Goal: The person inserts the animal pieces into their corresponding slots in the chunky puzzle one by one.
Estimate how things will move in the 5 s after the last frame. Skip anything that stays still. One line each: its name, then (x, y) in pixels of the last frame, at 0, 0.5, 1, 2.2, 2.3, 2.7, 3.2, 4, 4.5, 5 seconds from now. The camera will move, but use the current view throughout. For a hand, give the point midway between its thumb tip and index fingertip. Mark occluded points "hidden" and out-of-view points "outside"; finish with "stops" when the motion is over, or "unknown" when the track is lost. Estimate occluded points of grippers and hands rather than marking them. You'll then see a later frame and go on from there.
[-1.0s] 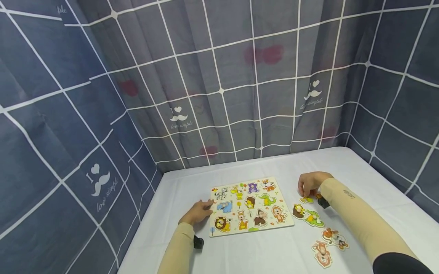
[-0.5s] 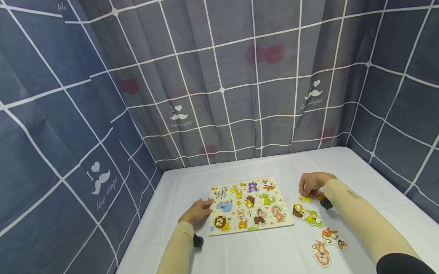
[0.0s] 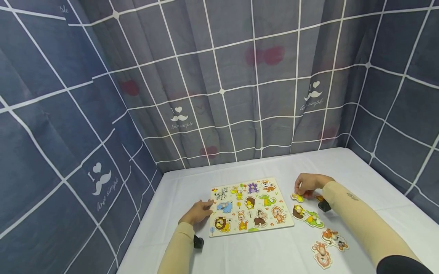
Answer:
yellow giraffe puzzle piece: (298, 198) (291, 192) (288, 187) (279, 185) (278, 185) (275, 185) (271, 185) (263, 185) (260, 184) (256, 183)
right hand: (300, 197) (294, 192) (292, 189) (283, 186) (281, 187) (278, 186) (274, 186) (266, 187) (262, 186) (259, 186)

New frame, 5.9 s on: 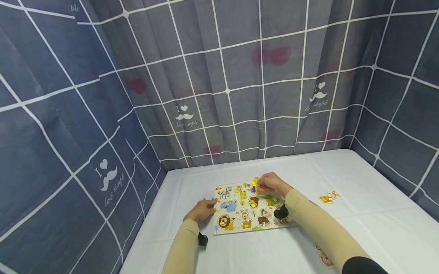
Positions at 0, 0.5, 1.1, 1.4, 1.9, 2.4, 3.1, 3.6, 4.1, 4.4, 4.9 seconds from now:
yellow giraffe puzzle piece: (255, 182) (251, 183) (247, 183) (244, 184) (243, 188) stops
right hand: (257, 185) (254, 186) (249, 187) (247, 187) (247, 187) (247, 190) (245, 191) (246, 193) (246, 192) stops

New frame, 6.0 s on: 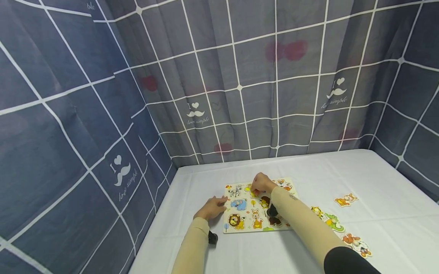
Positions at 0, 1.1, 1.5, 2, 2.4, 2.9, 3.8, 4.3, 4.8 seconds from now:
right hand: (251, 191) (256, 195) (257, 192) (261, 186) (271, 188) (282, 190) (302, 204) (310, 210) (318, 216)

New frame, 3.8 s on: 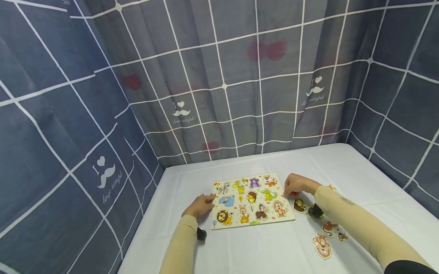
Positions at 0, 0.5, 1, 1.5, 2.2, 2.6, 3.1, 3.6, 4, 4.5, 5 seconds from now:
brown hedgehog puzzle piece: (300, 205) (300, 205) (300, 206) (300, 207) (300, 207) (298, 204) (296, 201) (294, 198) (290, 194) (283, 192) (277, 191)
right hand: (286, 197) (294, 203) (300, 207) (301, 210) (302, 210) (300, 207) (298, 204) (298, 200) (293, 197) (285, 194) (280, 192)

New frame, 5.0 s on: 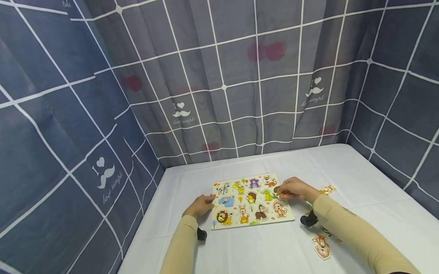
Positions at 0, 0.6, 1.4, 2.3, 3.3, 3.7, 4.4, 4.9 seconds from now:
brown hedgehog puzzle piece: (277, 191) (269, 191) (259, 191) (252, 194) stops
right hand: (279, 193) (269, 193) (258, 194) (251, 195) (249, 196) stops

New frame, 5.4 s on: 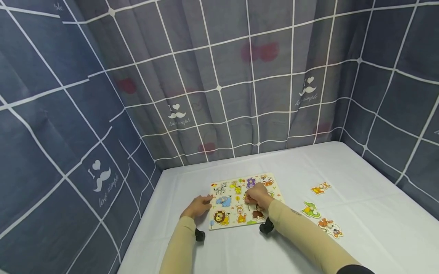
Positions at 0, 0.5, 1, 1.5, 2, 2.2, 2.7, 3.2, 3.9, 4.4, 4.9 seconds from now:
orange kangaroo puzzle piece: (320, 188) (320, 188) (320, 188) (320, 188) (320, 188) (320, 188) (320, 188) (318, 189) (312, 188) (301, 188) (290, 193)
right hand: (247, 198) (246, 199) (251, 199) (270, 195) (288, 189) (298, 189) (316, 186) (321, 190) (314, 188) (302, 188) (288, 192)

